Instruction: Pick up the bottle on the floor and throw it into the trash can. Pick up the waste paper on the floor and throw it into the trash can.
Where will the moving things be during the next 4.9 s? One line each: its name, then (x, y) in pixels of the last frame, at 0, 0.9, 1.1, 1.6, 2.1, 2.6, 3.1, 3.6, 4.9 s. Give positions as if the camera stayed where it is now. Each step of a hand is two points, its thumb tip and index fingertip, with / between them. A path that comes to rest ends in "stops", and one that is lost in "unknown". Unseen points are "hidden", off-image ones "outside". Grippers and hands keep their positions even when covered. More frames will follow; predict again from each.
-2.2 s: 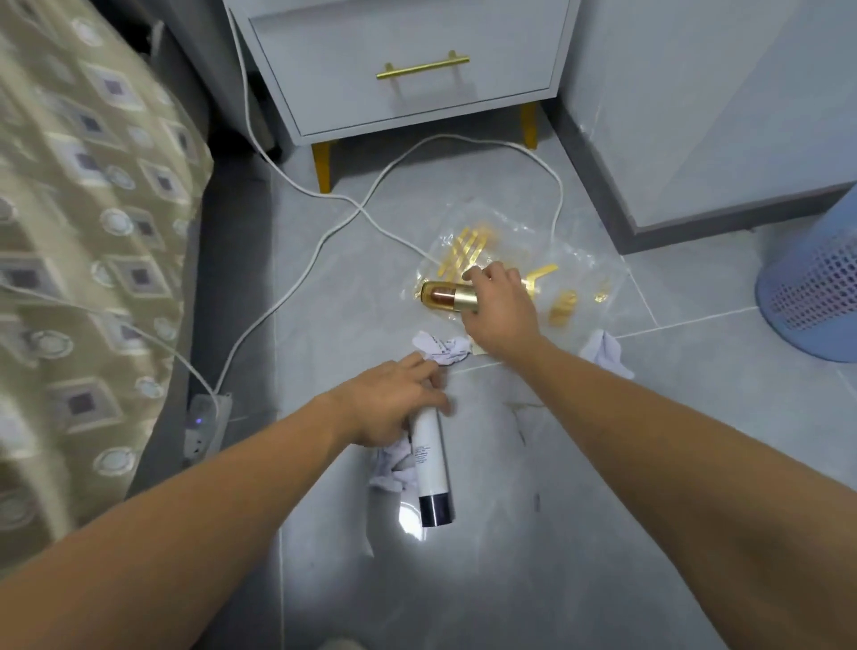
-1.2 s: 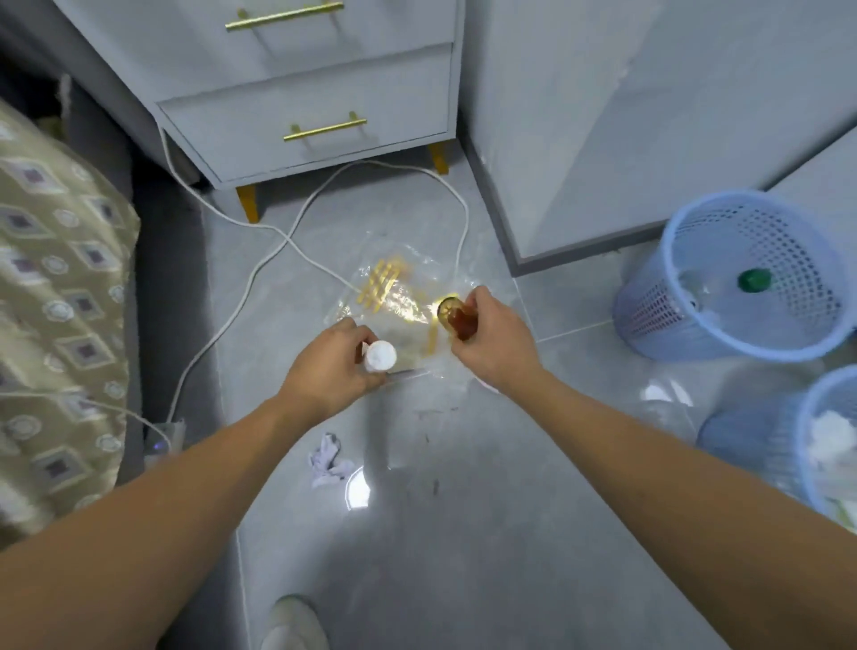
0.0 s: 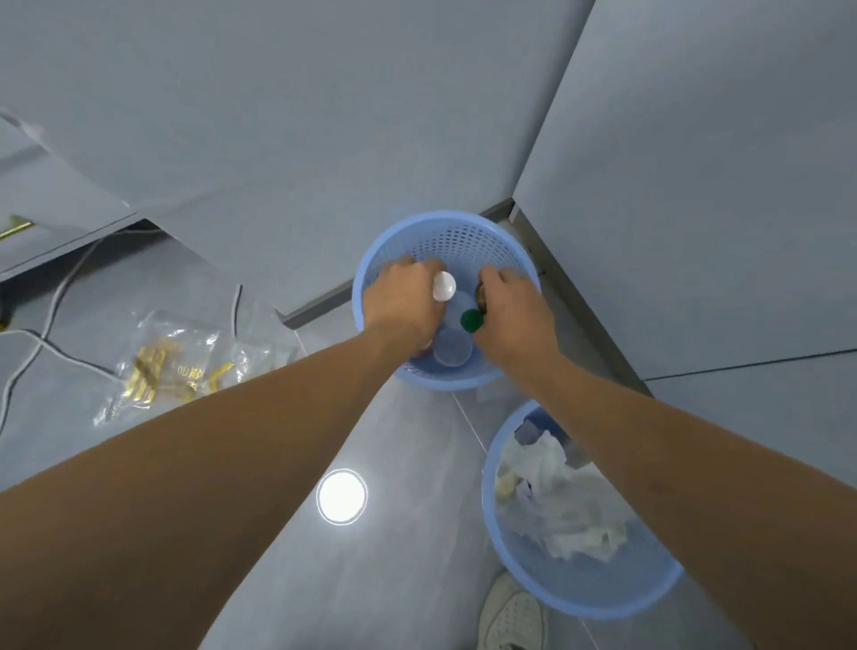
white bottle with dark end: (441, 288) (394, 280) stops
small amber and gold bottle: (482, 292) (471, 312) stops
crumpled white paper: hidden hidden hidden (167, 551) (231, 486) (550, 491) (553, 471) hidden hidden
crumpled white paper: (272, 441) (272, 441) (272, 441) (268, 454) (303, 462) (623, 538) (614, 505) hidden hidden
crumpled paper with writing: (139, 467) (139, 467) (139, 467) (139, 467) (139, 467) (139, 467) (139, 467) hidden (165, 465)
pale yellow paper scrap: (186, 444) (186, 444) (186, 444) (186, 444) (186, 444) (186, 444) (186, 444) hidden (182, 464)
left hand: (434, 294)/(439, 282) (80, 522)/(95, 496) (91, 565)/(95, 536) (143, 569)/(144, 560) (205, 503)/(213, 487) (545, 509)/(570, 485) (582, 487)/(573, 429) (92, 501)/(98, 470) (148, 476)/(140, 467)
right hand: (484, 317)/(486, 299) (232, 490)/(223, 462) (244, 485)/(238, 454) (267, 465)/(268, 447) (294, 480)/(295, 459) (598, 563)/(623, 538) (593, 514)/(608, 483) (185, 488)/(189, 455) (195, 474)/(180, 463)

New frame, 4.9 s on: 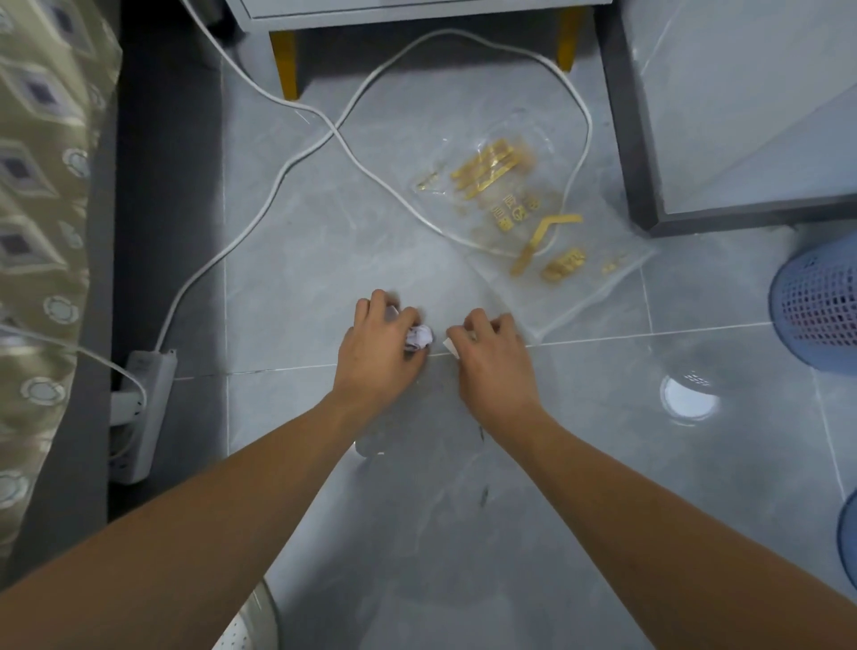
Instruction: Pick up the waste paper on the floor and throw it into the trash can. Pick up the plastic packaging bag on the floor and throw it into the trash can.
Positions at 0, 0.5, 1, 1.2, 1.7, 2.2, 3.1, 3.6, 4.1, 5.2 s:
crumpled paper with writing: (418, 336) (512, 365) outside outside outside outside hidden hidden hidden hidden
pale yellow paper scrap: (451, 344) (587, 377) outside outside hidden hidden hidden hidden hidden hidden
clear plastic bag with gold print: (529, 221) (529, 221) (529, 221) (529, 221) (529, 221) (529, 221) (521, 226) (524, 135) hidden hidden
left hand: (424, 342)/(414, 326) (538, 384)/(527, 361) outside outside outside (604, 192)/(562, 160) (480, 232)/(453, 203) (404, 117)/(404, 102) unknown
right hand: (480, 364)/(461, 342) (617, 402)/(600, 372) outside outside outside (722, 229)/(722, 194) (586, 194)/(588, 176) (651, 121)/(669, 105) unknown

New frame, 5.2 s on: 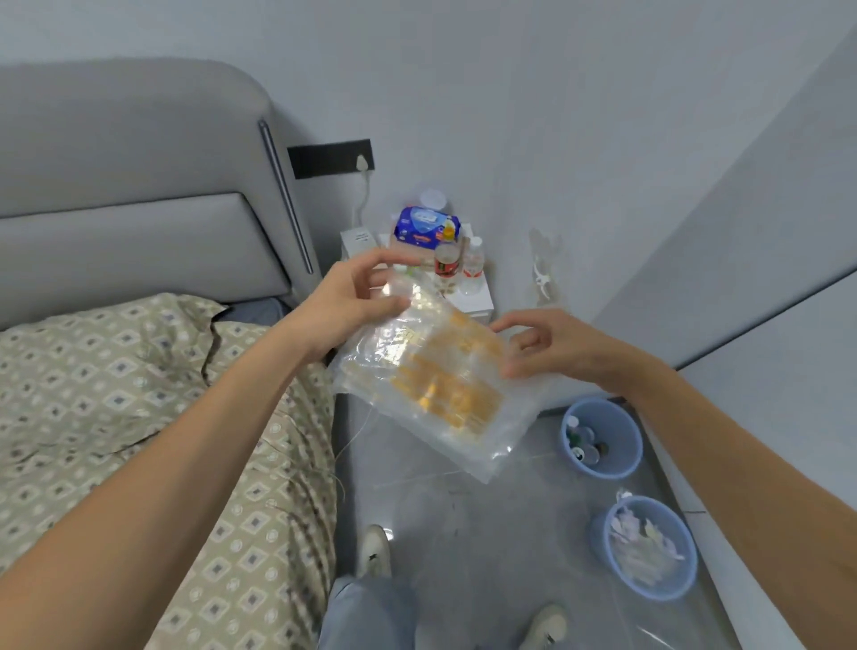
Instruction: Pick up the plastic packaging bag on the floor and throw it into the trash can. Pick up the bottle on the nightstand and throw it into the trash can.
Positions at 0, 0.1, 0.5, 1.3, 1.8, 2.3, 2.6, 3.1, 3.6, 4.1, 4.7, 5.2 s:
clear plastic bag with gold print: (439, 375) (449, 380) (473, 328) (517, 382) (706, 523) (668, 546) (644, 544) (634, 550) (645, 550) (635, 540) stops
left hand: (409, 304)/(419, 269) (435, 295)/(446, 258) (430, 330)/(430, 326) (492, 352)/(493, 332) (684, 509)/(700, 485) (650, 541)/(665, 530) (634, 539)/(645, 533) (624, 539)/(639, 529) (644, 542)/(649, 531) (665, 519)/(666, 496) (580, 387)/(569, 346) (378, 286)/(373, 267)
right hand: (501, 368)/(485, 337) (485, 354)/(474, 343) (507, 343)/(501, 322) (561, 388)/(560, 355) (729, 552)/(748, 527) (676, 570)/(688, 555) (653, 564)/(661, 550) (643, 554)/(648, 543) (653, 553)/(662, 542) (667, 527)/(679, 515) (634, 402)/(637, 375) (455, 291)/(458, 277)

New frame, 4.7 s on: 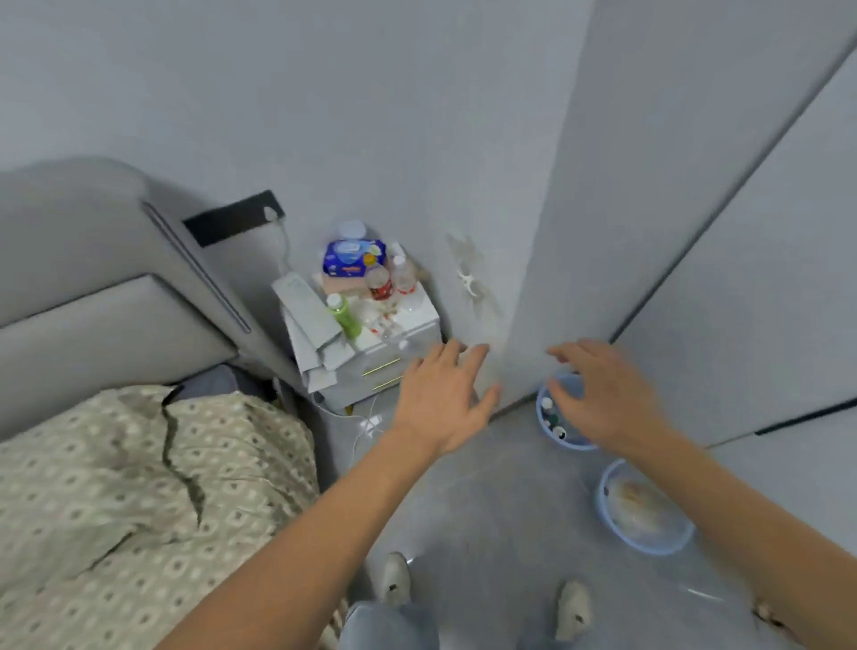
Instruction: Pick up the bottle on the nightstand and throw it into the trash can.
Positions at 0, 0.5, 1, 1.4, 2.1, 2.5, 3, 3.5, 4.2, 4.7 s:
green bottle with white cap: (344, 316) (344, 316) (344, 316) (355, 318) (384, 322) (540, 386) (574, 397) (577, 408) (567, 403) (567, 403)
clear water bottle with red and white label: (403, 275) (403, 275) (403, 275) (408, 282) (462, 331) (604, 407) (610, 411) (589, 407) (591, 414) (592, 419)
left hand: (496, 382)/(483, 346) (300, 333)/(294, 316) (352, 299)/(342, 286) (347, 302)/(345, 292) (378, 306)/(374, 290) (543, 377)/(542, 362) (579, 398)/(576, 388) (579, 412)/(580, 399) (515, 391)/(509, 379) (377, 343)/(375, 327)
right hand: (553, 382)/(551, 356) (376, 319)/(377, 304) (393, 270)/(396, 249) (406, 274)/(407, 266) (465, 330)/(474, 318) (622, 413)/(632, 402) (620, 416)/(627, 411) (591, 414)/(598, 402) (545, 399)/(551, 396) (410, 332)/(414, 325)

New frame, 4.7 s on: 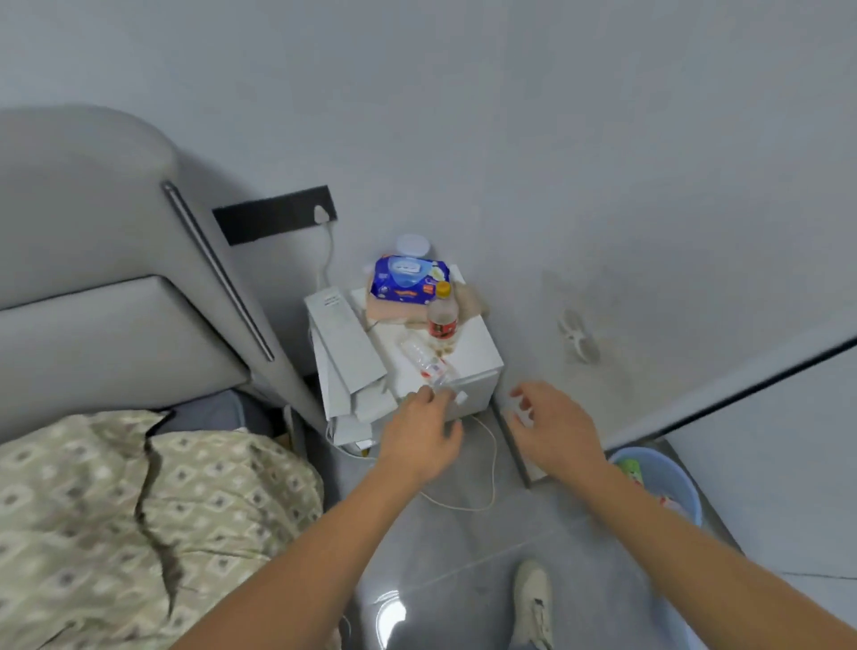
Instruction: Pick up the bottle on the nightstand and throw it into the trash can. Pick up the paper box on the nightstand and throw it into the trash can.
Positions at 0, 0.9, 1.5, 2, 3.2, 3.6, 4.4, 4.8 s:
clear water bottle with red and white label: (428, 362) (420, 352) (464, 394) (691, 502) (654, 495) hidden hidden hidden
bottle with yellow cap and red label: (442, 315) (444, 318) (527, 388) (752, 571) (690, 501) hidden hidden hidden
left hand: (458, 419)/(454, 392) (439, 400)/(455, 381) (474, 402)/(460, 387) (685, 511)/(679, 493) (658, 528)/(654, 499) (643, 505)/(629, 484) (339, 398)/(329, 384) (346, 407)/(327, 389)
right hand: (509, 410)/(512, 397) (436, 304)/(441, 283) (536, 371)/(543, 359) (767, 576)/(783, 569) (691, 515)/(695, 506) (668, 506)/(670, 500) (373, 379)/(381, 360) (328, 381)/(339, 344)

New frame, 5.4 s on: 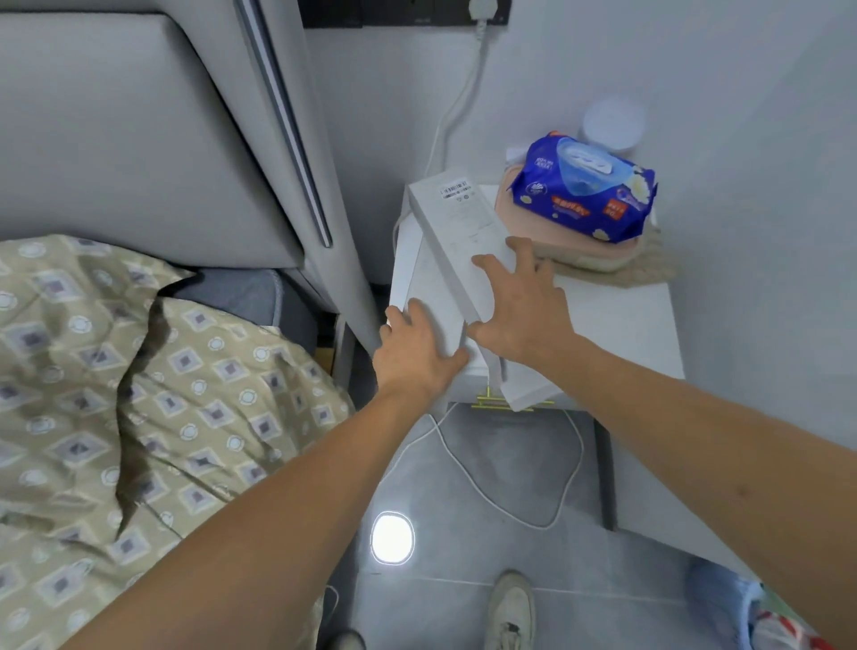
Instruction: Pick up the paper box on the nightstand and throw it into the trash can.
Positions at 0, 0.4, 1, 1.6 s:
long white paper box: (477, 261) (538, 344) outside outside
long white paper box: (433, 302) (421, 353) outside outside
left hand: (470, 348)/(416, 316) (438, 437)/(378, 384) outside outside
right hand: (476, 331)/(479, 265) (535, 462)/(555, 368) outside outside

